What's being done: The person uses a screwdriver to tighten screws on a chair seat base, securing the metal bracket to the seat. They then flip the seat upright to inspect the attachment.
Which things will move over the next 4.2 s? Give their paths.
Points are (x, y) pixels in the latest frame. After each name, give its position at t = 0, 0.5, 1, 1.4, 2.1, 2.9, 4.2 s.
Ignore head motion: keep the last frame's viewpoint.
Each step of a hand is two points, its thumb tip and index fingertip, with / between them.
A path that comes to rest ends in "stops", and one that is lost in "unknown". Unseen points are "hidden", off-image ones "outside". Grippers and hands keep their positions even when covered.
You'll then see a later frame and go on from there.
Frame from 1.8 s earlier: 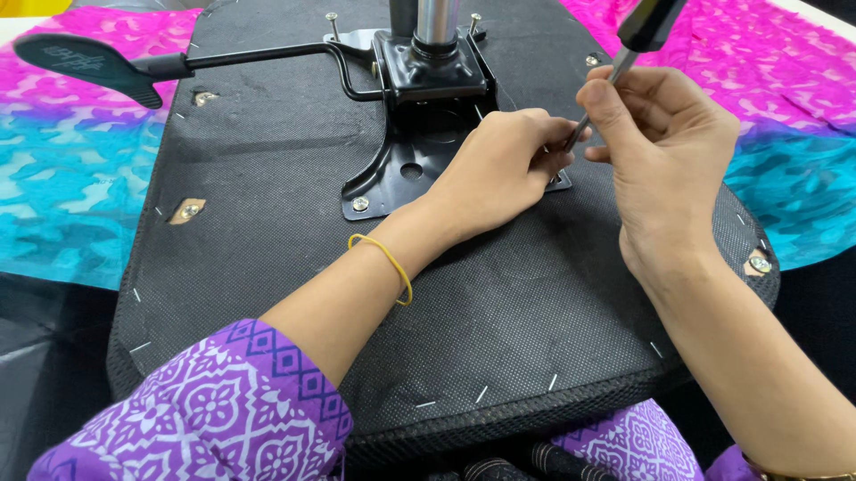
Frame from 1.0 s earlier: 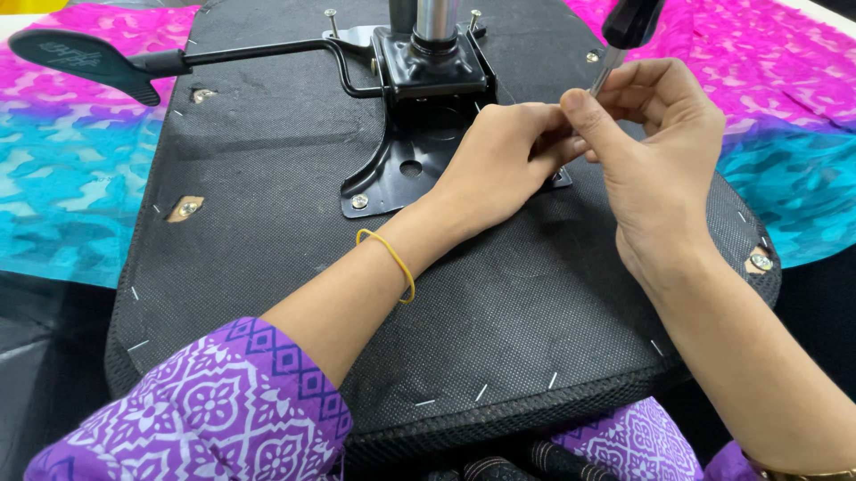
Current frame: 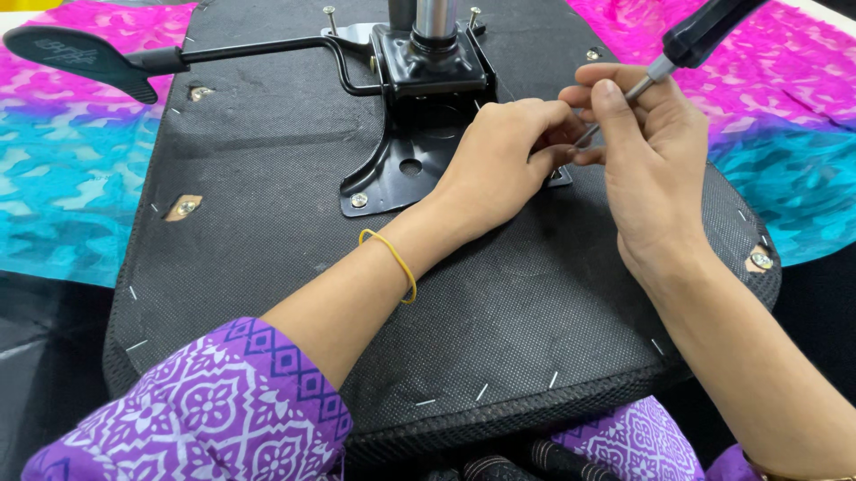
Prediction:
black-handled screwdriver: (671, 59) (641, 43) (595, 38) (614, 31) (628, 45) (606, 39) (595, 43)
left hand: (570, 151)/(572, 134) (585, 169)/(558, 152) (564, 144)/(568, 140) (575, 152)/(559, 144) (554, 150)/(568, 141) (567, 137)/(574, 130) (560, 138)/(561, 138)
right hand: (605, 86)/(586, 71) (589, 92)/(592, 84) (569, 105)/(573, 85) (575, 106)/(582, 87) (597, 87)/(574, 63) (589, 90)/(583, 61) (585, 100)/(576, 78)

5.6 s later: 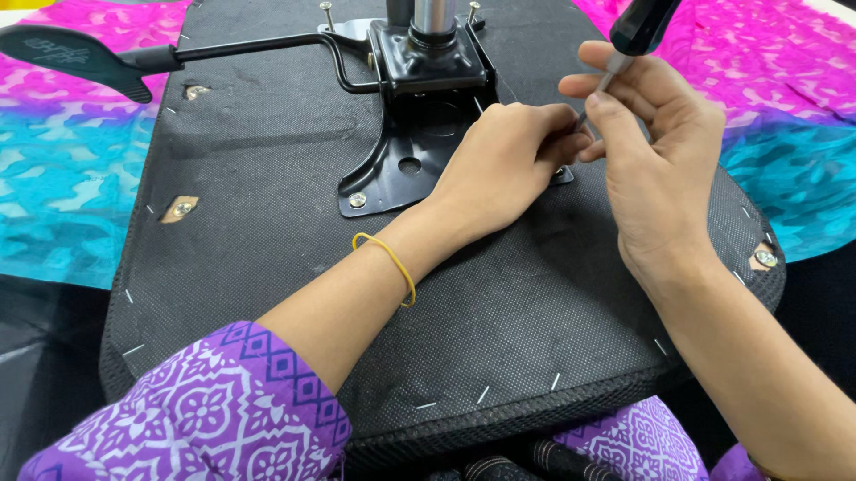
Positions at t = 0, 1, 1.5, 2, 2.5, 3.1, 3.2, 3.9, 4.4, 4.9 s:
black-handled screwdriver: (625, 52) (603, 54) (611, 50) (620, 48) (630, 50) (616, 48) (613, 54) (629, 49) (641, 48) (625, 48)
left hand: (577, 138)/(572, 146) (586, 136)/(566, 150) (576, 134)/(575, 143) (584, 133)/(585, 129) (590, 145)/(582, 140) (593, 144)/(578, 138) (588, 139)/(577, 137) (584, 135)/(574, 137) (582, 143)/(578, 135) (583, 147)/(567, 147)
right hand: (599, 96)/(586, 53) (573, 93)/(590, 80) (594, 91)/(585, 56) (584, 84)/(604, 62) (587, 86)/(613, 83) (581, 85)/(601, 76) (571, 87)/(602, 79) (590, 91)/(606, 81) (608, 76)/(599, 65) (582, 78)/(598, 73)

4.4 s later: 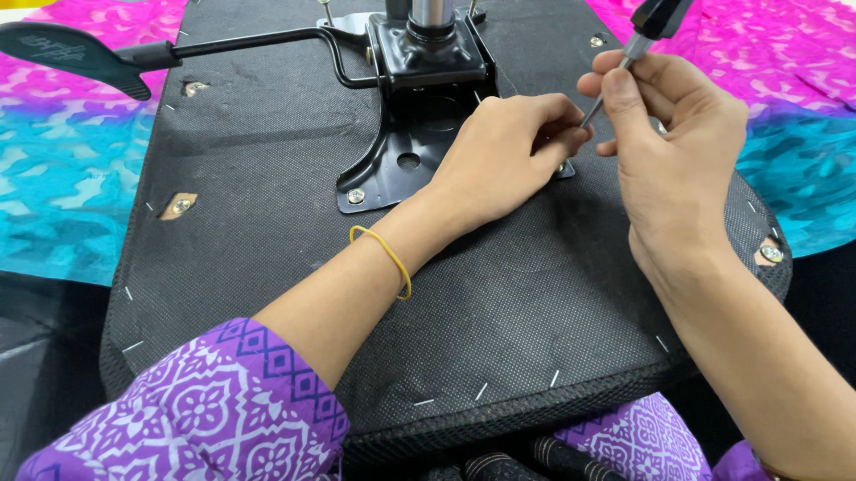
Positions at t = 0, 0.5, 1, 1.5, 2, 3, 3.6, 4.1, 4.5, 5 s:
black-handled screwdriver: (643, 36) (627, 37) (629, 32) (609, 17) (621, 26) (620, 22) (630, 9) (626, 21) stops
left hand: (584, 136)/(580, 127) (585, 140)/(569, 140) (582, 138)/(580, 130) (584, 134)/(575, 132) (584, 138)/(573, 119) (586, 138)/(566, 136) (584, 135)/(567, 130) (586, 138)/(572, 142) stops
right hand: (610, 66)/(600, 55) (583, 69)/(600, 63) (640, 49)/(610, 33) outside outside outside outside outside outside outside

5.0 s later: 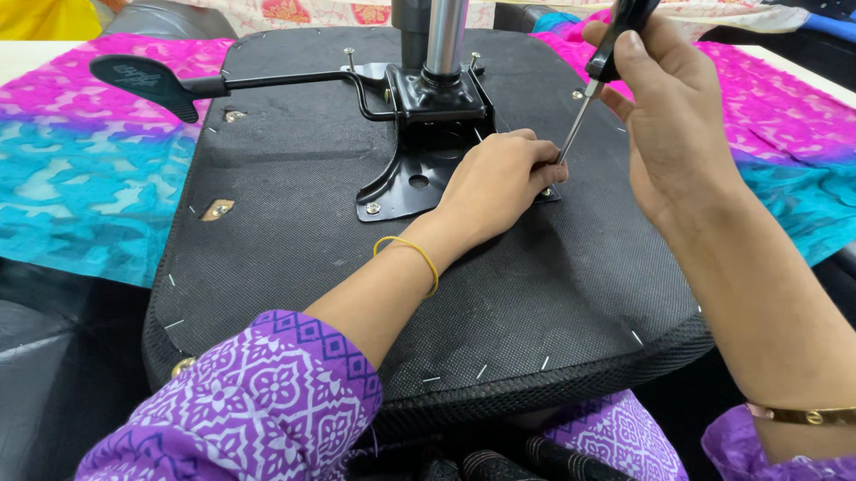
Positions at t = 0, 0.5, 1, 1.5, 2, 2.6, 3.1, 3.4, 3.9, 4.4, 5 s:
black-handled screwdriver: (601, 75) (592, 71) (597, 76) (603, 84) (594, 82) (587, 76) (628, 83) (637, 93) (623, 74) (577, 86) (642, 116)
left hand: (563, 173)/(553, 170) (564, 172)/(551, 168) (565, 173)/(551, 175) (564, 174)/(550, 177) (563, 171)/(547, 177) (566, 170)/(549, 175) (564, 169)/(558, 174) (565, 177)/(559, 171) (566, 176)/(554, 173) (558, 175)/(552, 164) (547, 179)/(547, 173)
right hand: (624, 45)/(606, 30) (592, 43)/(596, 19) (566, 45)/(614, 39) (615, 56)/(610, 29) (599, 54)/(597, 30) (598, 68)/(583, 48) (623, 86)/(652, 66) (634, 84)/(648, 59) (622, 61)/(616, 23) (557, 72)/(562, 36) (552, 138)/(555, 123)

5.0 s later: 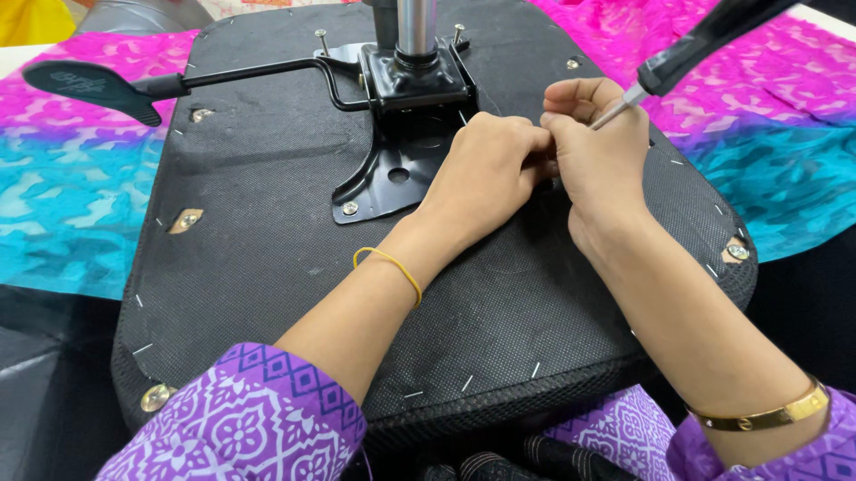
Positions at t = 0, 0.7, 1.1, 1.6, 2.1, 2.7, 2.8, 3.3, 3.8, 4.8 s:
black-handled screwdriver: (650, 84) (590, 35) (602, 13) outside outside outside outside outside (583, 43) (443, 145)
left hand: (545, 161)/(545, 154) (531, 121)/(534, 107) outside outside outside outside outside outside outside/(656, 6) (423, 145)/(362, 106)
right hand: (549, 114)/(552, 98) (573, 83)/(544, 85) (563, 100)/(548, 75) (565, 93)/(547, 106) (545, 119)/(544, 125) (571, 98)/(557, 112) (570, 97)/(553, 114) (568, 113)/(570, 115) (573, 112)/(573, 89) (499, 160)/(488, 163)

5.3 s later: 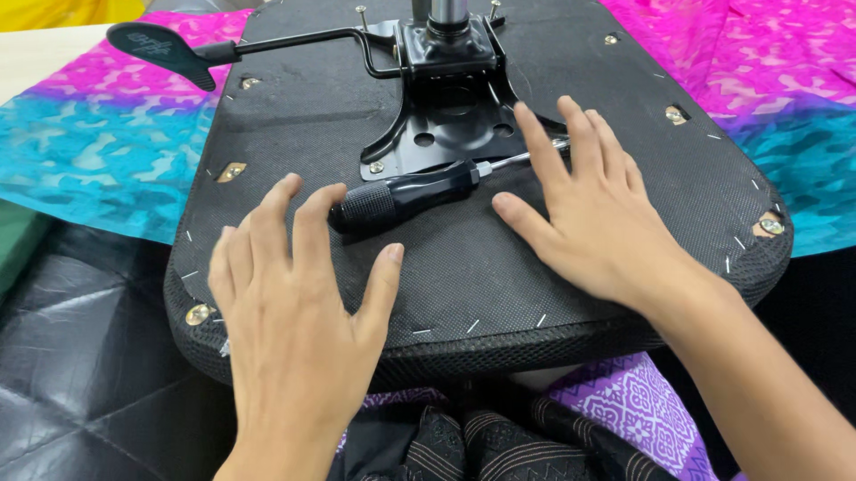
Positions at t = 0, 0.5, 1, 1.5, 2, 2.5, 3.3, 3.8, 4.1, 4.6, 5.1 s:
black chair seat with metal bracket: (464, 155) (464, 155) (464, 155) (464, 155) (477, 145) (470, 143) (477, 136) (442, 121) (453, 118) (422, 105) (415, 100)
left hand: (393, 253)/(328, 190) (419, 296)/(349, 201) (291, 274)/(197, 224) (230, 271)/(129, 270) (229, 236)/(186, 246) (221, 246)/(230, 237) (217, 226)/(221, 232) (148, 193)/(142, 195) (197, 220)/(165, 232) (63, 167)/(98, 163) (165, 186)/(89, 238)
right hand: (504, 192)/(529, 99) (608, 237)/(638, 150) (647, 181)/(689, 126) (678, 171)/(725, 107) (659, 163)/(678, 115) (680, 145)/(723, 106) (742, 131)/(719, 142) (702, 125)/(671, 139) (691, 118)/(665, 132) (655, 140)/(626, 153) (620, 156)/(586, 187)

